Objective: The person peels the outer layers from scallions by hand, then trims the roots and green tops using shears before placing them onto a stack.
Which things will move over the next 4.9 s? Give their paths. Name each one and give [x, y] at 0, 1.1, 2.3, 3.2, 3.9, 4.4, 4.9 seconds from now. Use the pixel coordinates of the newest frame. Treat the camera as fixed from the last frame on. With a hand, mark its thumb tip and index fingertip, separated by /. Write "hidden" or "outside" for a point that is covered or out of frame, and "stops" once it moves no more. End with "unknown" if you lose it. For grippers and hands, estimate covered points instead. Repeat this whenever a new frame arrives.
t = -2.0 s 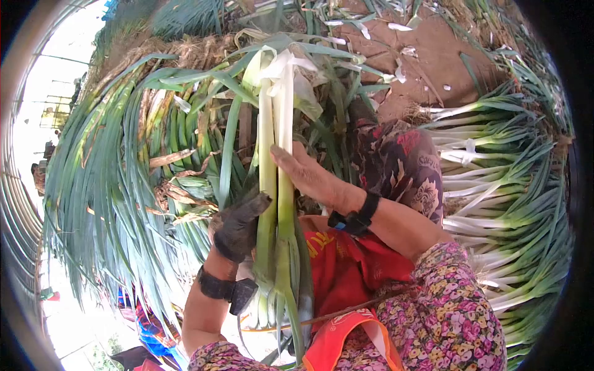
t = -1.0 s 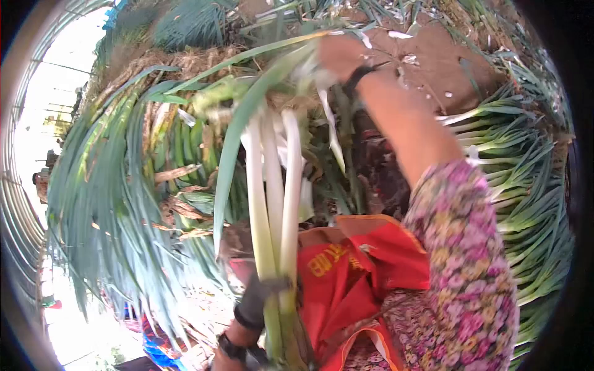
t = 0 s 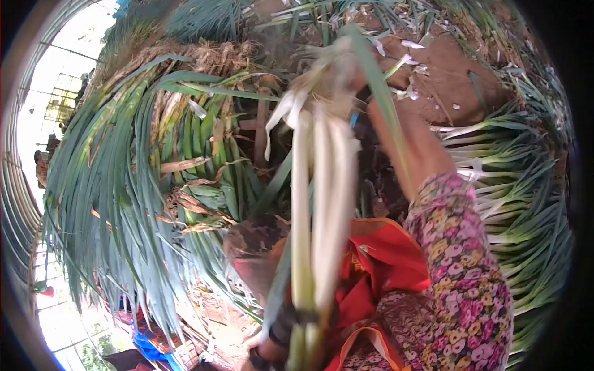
bunch of three scallions: [313, 269] [281, 307] hidden [474, 138] [476, 109] [495, 137] [505, 155]
peeled scallion skins and leaves: [332, 60] [365, 102] stops
left hand: [322, 321]/[326, 302] [291, 343]/[302, 332] unknown
right hand: [321, 74]/[330, 53] [346, 63]/[345, 43] unknown

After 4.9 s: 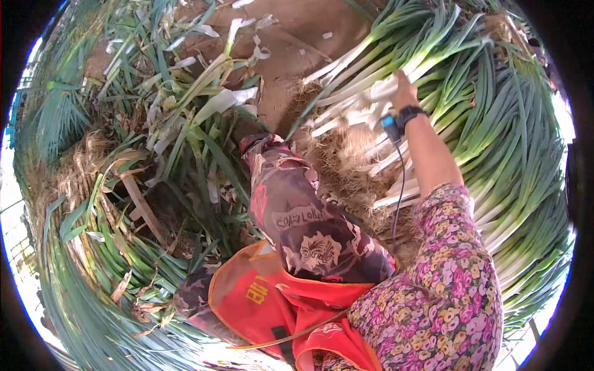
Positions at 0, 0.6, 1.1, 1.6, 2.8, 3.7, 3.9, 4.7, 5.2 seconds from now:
bunch of three scallions: [413, 70] [374, 59] [374, 59] hidden hidden hidden hidden hidden hidden
metal trimming tool with hose: hidden hidden hidden [342, 212] [106, 272] [158, 299] [160, 299] [167, 289] [186, 324]
thin scallion: hidden hidden hidden hidden hidden [120, 298] [115, 311] [130, 302] [146, 317]
left hand: [210, 311]/[194, 300] [221, 322]/[204, 313] outside [254, 364]/[246, 360] [105, 309]/[85, 311] [201, 323]/[183, 330] [141, 311]/[130, 311] [156, 309]/[144, 300] [161, 318]/[150, 311]
right hand: [387, 84]/[393, 72] [365, 132]/[365, 133] [388, 231]/[384, 235] [388, 250]/[378, 220] [166, 317]/[142, 288] [168, 307]/[185, 307] [173, 308]/[186, 308] [190, 308]/[195, 296] [197, 335]/[210, 321]

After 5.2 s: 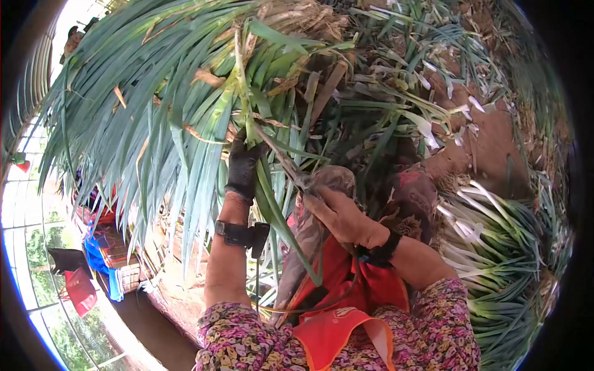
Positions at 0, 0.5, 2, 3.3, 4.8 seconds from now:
metal trimming tool with hose: [302, 180] [297, 185] [270, 172] [254, 143] [328, 145]
thin scallion: [249, 125] [250, 140] [239, 186] [247, 203] [320, 260]
left hand: [265, 145]/[256, 129] [256, 155]/[249, 135] [244, 212]/[241, 178] [255, 238]/[249, 206] [232, 108]/[212, 94]
right hand: [309, 200]/[316, 206] [300, 209]/[309, 211] [267, 188]/[282, 196] [249, 157]/[267, 163] [333, 162]/[329, 177]

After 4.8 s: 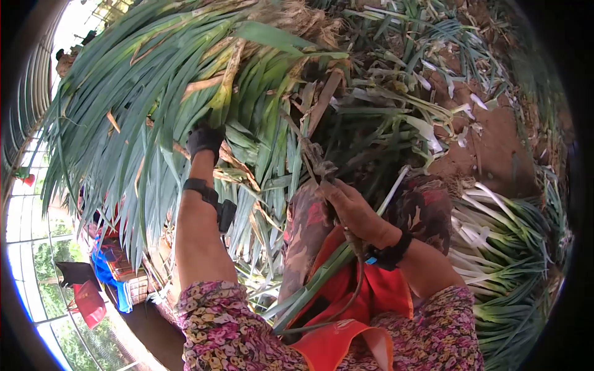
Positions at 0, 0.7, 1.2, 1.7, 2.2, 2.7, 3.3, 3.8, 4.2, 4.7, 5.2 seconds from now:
metal trimming tool with hose: [320, 167] [304, 179] [292, 177] [285, 210] [273, 185] [279, 201] [273, 196] [306, 134] [383, 148] [350, 151] [347, 158]
thick leafy scallion: [218, 109] [248, 117] [257, 175] [251, 200] [262, 225] [261, 224] [256, 225] [268, 225] [370, 228] stops
scallion with a dry leaf: hidden hidden hidden hidden hidden hidden hidden hidden hidden [217, 68] [250, 134]
left hand: [226, 126]/[205, 112] [252, 142]/[241, 129] [261, 206]/[247, 173] [251, 236]/[240, 203] [262, 265]/[252, 231] [256, 267]/[250, 233] [246, 256]/[257, 247] [262, 267]/[266, 232] [324, 199]/[332, 189] [228, 75]/[215, 60] [257, 149]/[240, 138]
right hand: [325, 185]/[323, 199] [309, 204]/[311, 210] [293, 193]/[303, 200] [286, 229]/[297, 231] [275, 202]/[285, 211] [281, 214]/[290, 227] [273, 207]/[283, 225] [326, 151]/[305, 172] [388, 157]/[364, 172] [365, 169]/[349, 190] [349, 180]/[336, 186]

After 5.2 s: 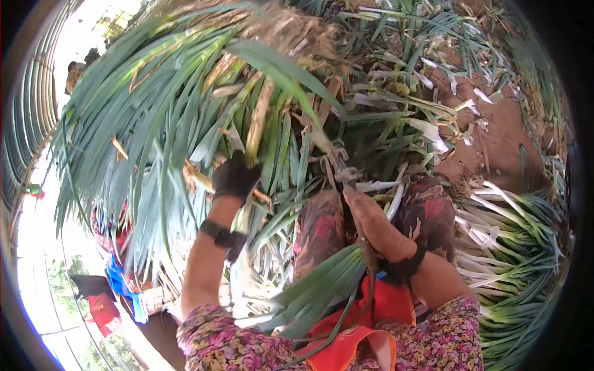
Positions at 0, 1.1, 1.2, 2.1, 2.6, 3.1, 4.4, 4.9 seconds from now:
metal trimming tool with hose: [343, 174] [290, 231] [290, 226] [288, 236] [282, 186] [283, 194] [326, 171] [294, 169]
scallion with a dry leaf: [251, 153] [240, 177] [241, 174] [243, 222] [251, 232] [250, 242] [342, 258] [342, 258]
left hand: [257, 167]/[241, 157] [250, 186]/[240, 177] [253, 186]/[245, 177] [252, 229]/[245, 209] [261, 242]/[258, 226] [254, 261]/[250, 239] [296, 206]/[296, 188] [274, 167]/[270, 158]
right hand: [346, 197]/[334, 203] [295, 255]/[308, 243] [294, 245]/[308, 239] [292, 258]/[308, 256] [281, 201]/[294, 214] [284, 204]/[289, 222] [330, 183]/[333, 201] [300, 181]/[299, 198]

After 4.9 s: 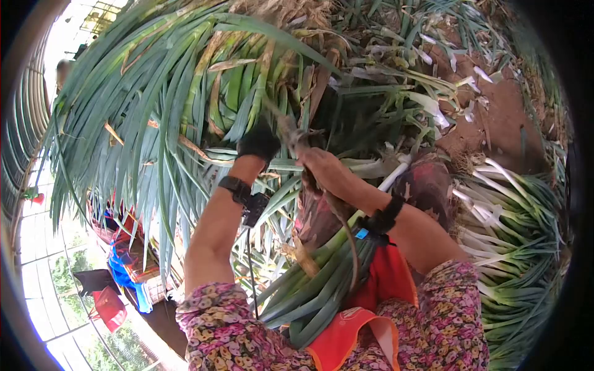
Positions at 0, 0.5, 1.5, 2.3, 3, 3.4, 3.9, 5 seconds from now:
metal trimming tool with hose: [293, 137] [313, 122] [297, 129] [297, 133] [294, 152] [282, 145] [276, 157] hidden
scallion with brown skin: [254, 116] [258, 98] [257, 103] [265, 120] [261, 184] [258, 199] [245, 214] [306, 219]
left hand: [272, 140]/[267, 131] [271, 103]/[259, 91] [263, 111]/[252, 110] [267, 127]/[265, 120] [267, 199]/[256, 177] [262, 223]/[256, 204] [245, 229]/[242, 211] [305, 245]/[303, 211]
right hand: [299, 149]/[299, 167] [314, 133]/[313, 157] [297, 139]/[303, 161] [297, 147]/[310, 159] [294, 168]/[308, 175] [280, 160]/[295, 168] [276, 171]/[289, 186] [436, 198]/[431, 182]

